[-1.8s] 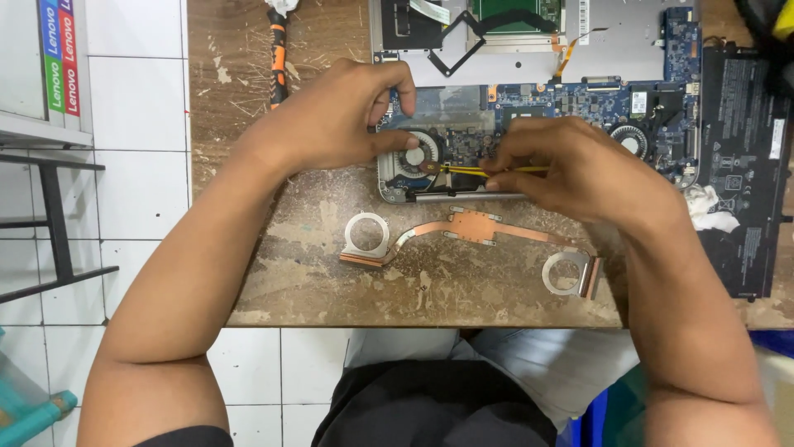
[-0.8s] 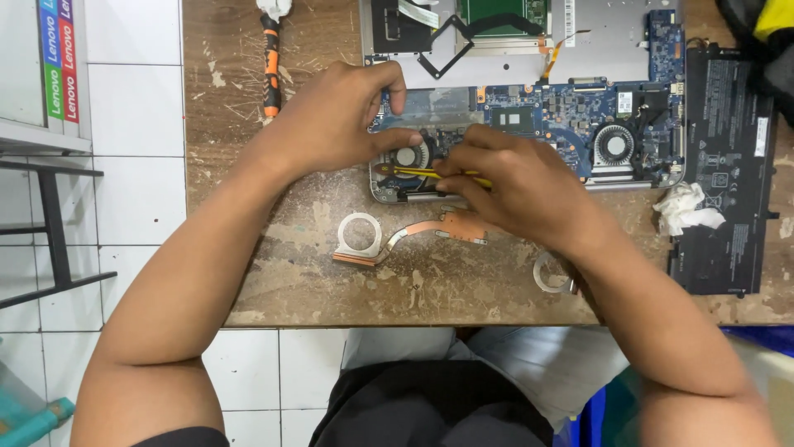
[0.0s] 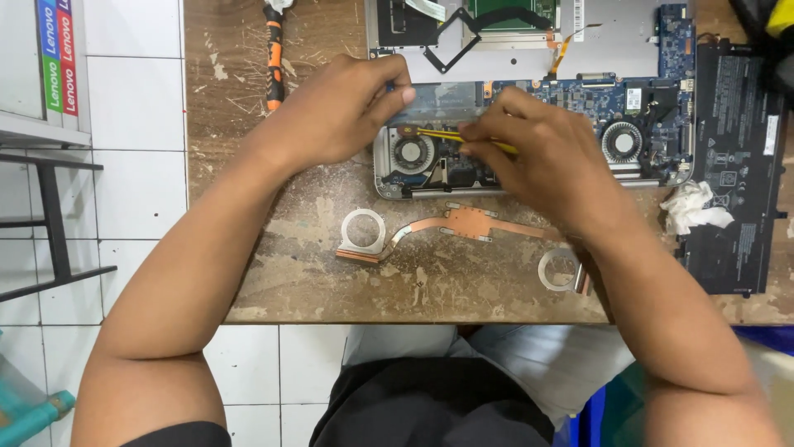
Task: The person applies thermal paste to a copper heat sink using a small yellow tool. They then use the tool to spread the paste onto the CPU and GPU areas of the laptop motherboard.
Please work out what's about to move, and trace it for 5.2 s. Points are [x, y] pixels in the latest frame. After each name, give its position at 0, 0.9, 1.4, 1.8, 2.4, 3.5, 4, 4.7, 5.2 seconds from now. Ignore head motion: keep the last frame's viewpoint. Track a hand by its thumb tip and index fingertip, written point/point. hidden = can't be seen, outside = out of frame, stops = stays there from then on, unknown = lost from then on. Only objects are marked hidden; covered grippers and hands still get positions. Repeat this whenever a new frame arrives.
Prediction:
yellow-handled small brush: [459, 138] [435, 159] [448, 175] [480, 158] [480, 156] [486, 142] [471, 155] [437, 171] [461, 155]
left hand: [412, 97]/[391, 108] [415, 94]/[392, 108] [419, 113]/[401, 112] [421, 109]/[399, 107] [413, 154]/[410, 137] [426, 121]/[412, 118] stops
right hand: [461, 149]/[461, 135] [441, 171]/[439, 162] [462, 178]/[457, 171] [489, 163]/[490, 152] [489, 158]/[493, 148] [489, 145]/[497, 139] [473, 155]/[483, 154] [445, 178]/[446, 171] [464, 164]/[467, 151]

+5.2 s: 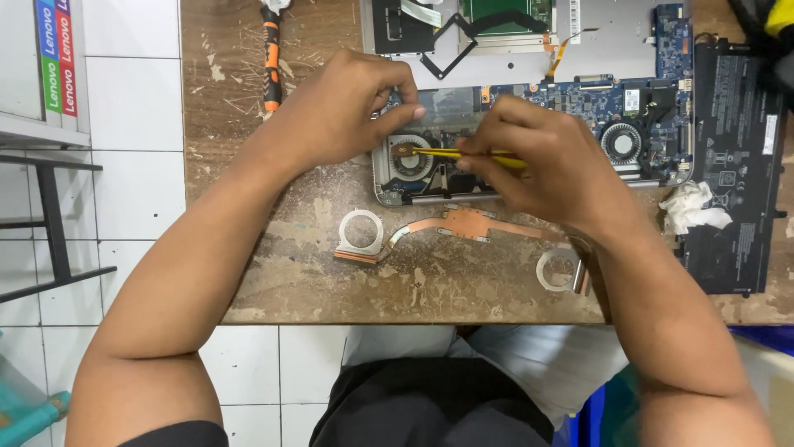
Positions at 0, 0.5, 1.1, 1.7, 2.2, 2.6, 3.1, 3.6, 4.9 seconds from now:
yellow-handled small brush: [459, 155] [452, 144] [475, 171] [448, 149] [447, 142] [428, 144] [417, 150] [417, 165] [418, 171]
right hand: [462, 165]/[465, 152] [453, 153]/[454, 141] [484, 190]/[485, 181] [452, 158]/[459, 146] [451, 148]/[455, 138] [430, 154]/[442, 143] [441, 171]/[437, 157] [431, 184]/[438, 173] [428, 197]/[445, 177]

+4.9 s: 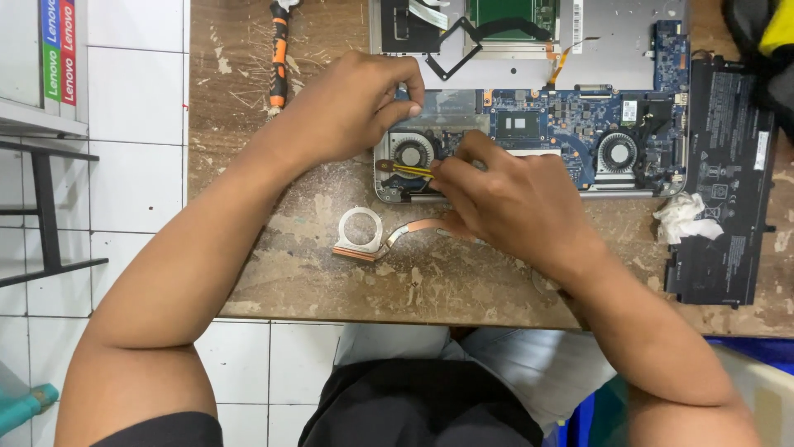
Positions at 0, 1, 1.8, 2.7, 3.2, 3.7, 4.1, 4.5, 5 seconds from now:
yellow-handled small brush: [419, 171] [421, 181] [477, 161] [439, 140] [481, 147] [477, 163] [447, 168] [467, 127] [435, 157]
left hand: [415, 112]/[412, 106] [418, 109]/[413, 105] [419, 130]/[416, 110] [409, 183]/[425, 119] [400, 142]/[422, 121] [406, 145]/[423, 119] [407, 131]/[422, 116] [417, 105]/[410, 116] [416, 106]/[415, 110]
right hand: [428, 197]/[446, 178] [444, 216]/[450, 185] [489, 160]/[488, 154] [445, 143]/[452, 139] [487, 159]/[491, 153] [481, 172]/[482, 166] [452, 175]/[455, 167] [471, 136]/[482, 130] [450, 162]/[452, 152]

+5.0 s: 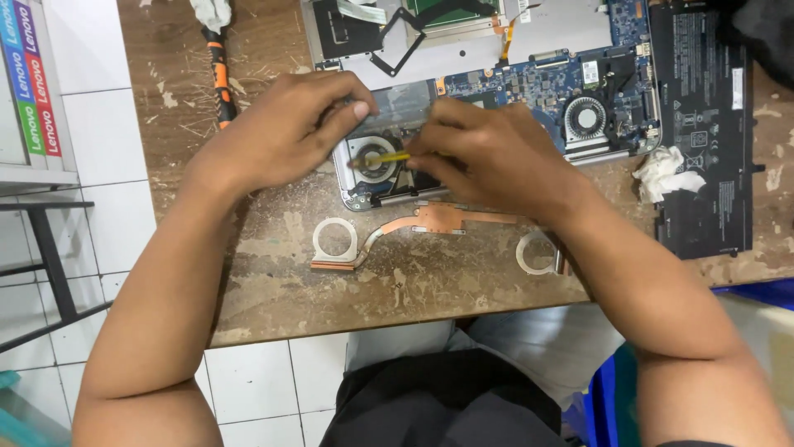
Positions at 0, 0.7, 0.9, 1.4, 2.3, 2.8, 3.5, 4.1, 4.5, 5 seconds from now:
yellow-handled small brush: [397, 156] [409, 163] [411, 152] [411, 155] [423, 157] [424, 134] [424, 134] [422, 133] [417, 141] [415, 141]
opened laptop with exposed motherboard: [488, 78] [488, 78] [488, 78] [488, 78] [488, 78] [470, 79] [451, 86] stops
left hand: [366, 110]/[368, 113] [366, 147]/[373, 115] [364, 152]/[373, 117] [368, 142]/[373, 115] [363, 142]/[383, 130] [325, 121]/[354, 120] [295, 133]/[329, 127] [340, 164]/[321, 142] [310, 165]/[307, 144] [285, 142]/[306, 128]
right hand: [412, 159]/[413, 149] [420, 158]/[425, 155] [423, 151]/[430, 147] [420, 152]/[433, 156] [431, 156]/[435, 151] [433, 137]/[443, 129] [432, 138]/[442, 128] [432, 136]/[439, 127] [426, 145]/[428, 132] [425, 147]/[428, 134]

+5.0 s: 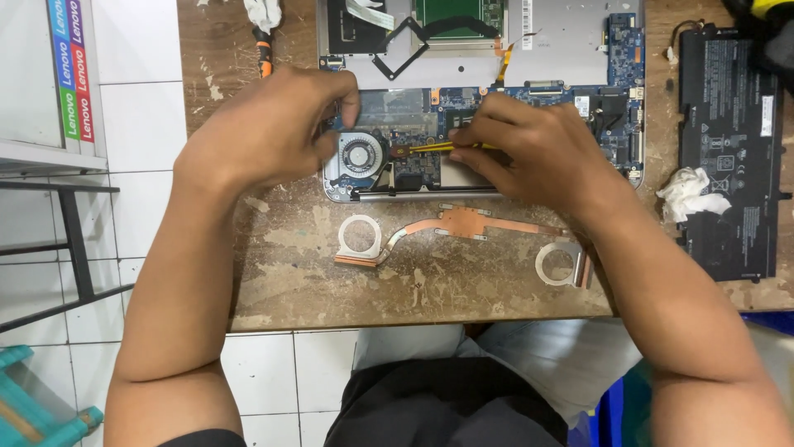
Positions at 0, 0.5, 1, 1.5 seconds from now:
yellow-handled small brush: [444, 147] [475, 143] [497, 150] [519, 145]
left hand: [320, 140]/[341, 127] [393, 149]/[389, 124] [420, 147]/[419, 145] [439, 174]/[446, 150]
right hand: [453, 153]/[457, 141] [481, 143]/[490, 136] [499, 157]/[502, 148] [529, 152]/[529, 146]

